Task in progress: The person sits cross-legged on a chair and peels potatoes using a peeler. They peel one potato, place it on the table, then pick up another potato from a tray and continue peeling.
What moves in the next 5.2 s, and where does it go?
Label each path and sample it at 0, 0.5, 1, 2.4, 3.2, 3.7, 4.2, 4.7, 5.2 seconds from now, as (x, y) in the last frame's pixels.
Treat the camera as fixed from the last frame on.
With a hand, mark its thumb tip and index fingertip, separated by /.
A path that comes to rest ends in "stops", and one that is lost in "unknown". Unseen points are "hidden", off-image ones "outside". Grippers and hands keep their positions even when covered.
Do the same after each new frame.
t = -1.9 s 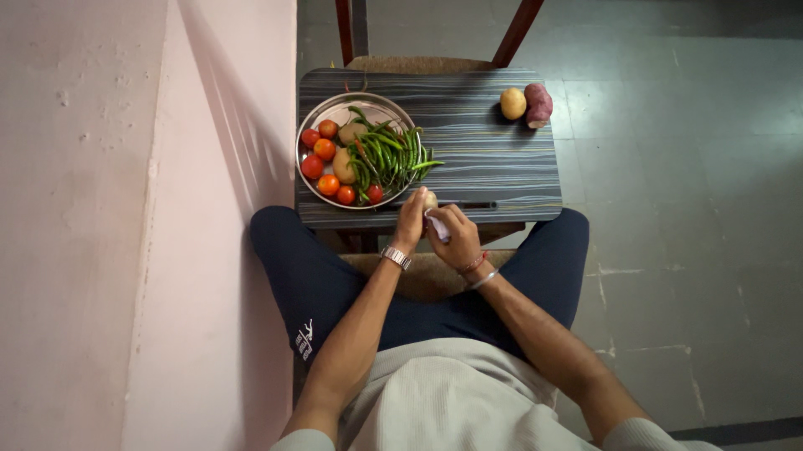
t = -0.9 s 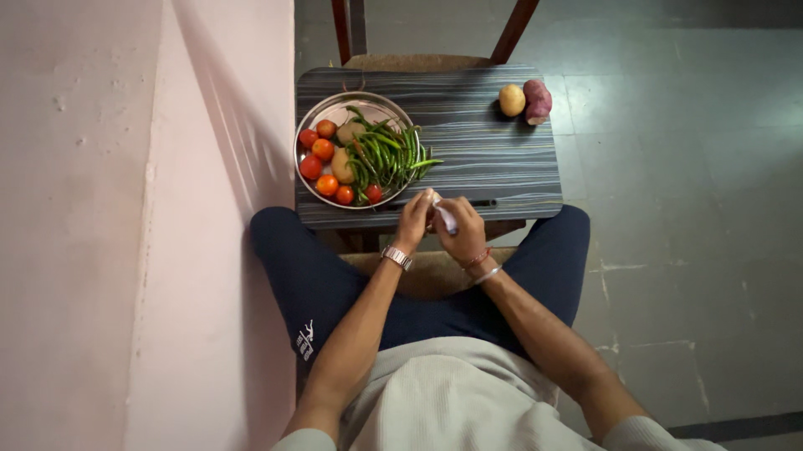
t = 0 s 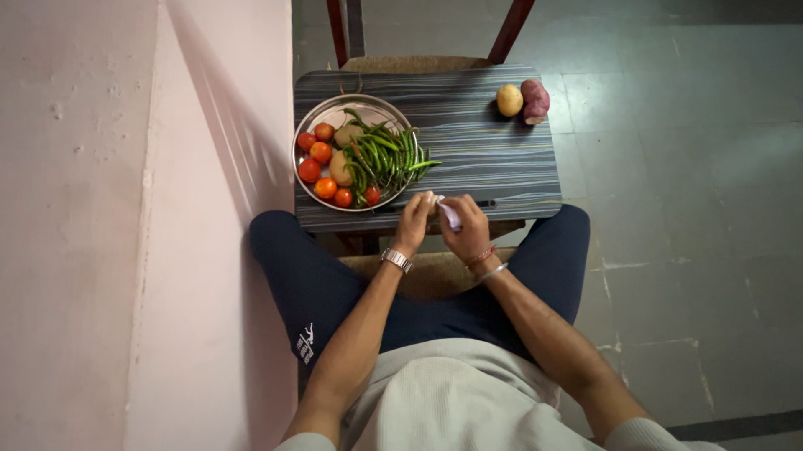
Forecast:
left hand: (427, 195)/(435, 204) (425, 194)/(436, 200) (417, 191)/(432, 204) (419, 192)/(431, 205) (427, 193)/(433, 206) (428, 196)/(432, 202) (418, 191)/(433, 201) (424, 194)/(436, 204) (409, 192)/(428, 195)

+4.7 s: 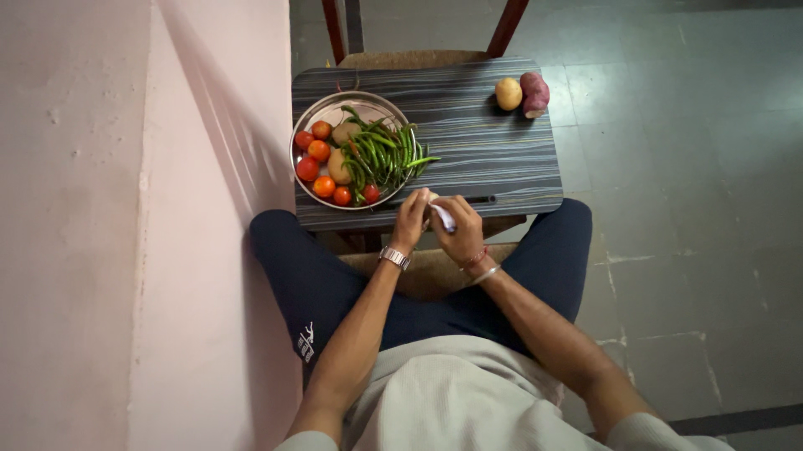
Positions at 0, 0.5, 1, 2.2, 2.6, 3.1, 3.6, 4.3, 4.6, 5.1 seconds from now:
left hand: (423, 192)/(435, 201) (408, 190)/(427, 193) (408, 187)/(430, 197) (416, 190)/(431, 192) (422, 190)/(420, 192) (425, 191)/(431, 193) (408, 190)/(425, 191) (405, 184)/(424, 199) stops
right hand: (434, 211)/(435, 201) (429, 214)/(432, 203) (435, 211)/(437, 203) (436, 208)/(440, 198) (433, 214)/(434, 203) (440, 203)/(443, 195) (430, 216)/(433, 206) (426, 225)/(427, 214) (424, 227)/(423, 216) (438, 208)/(440, 202)

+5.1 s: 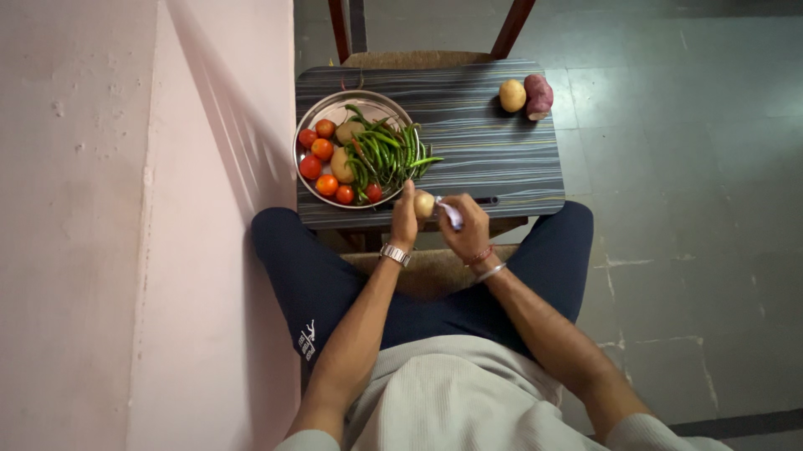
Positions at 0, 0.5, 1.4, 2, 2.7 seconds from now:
left hand: (405, 186)/(429, 202) (402, 185)/(427, 202) (419, 188)/(432, 206) stops

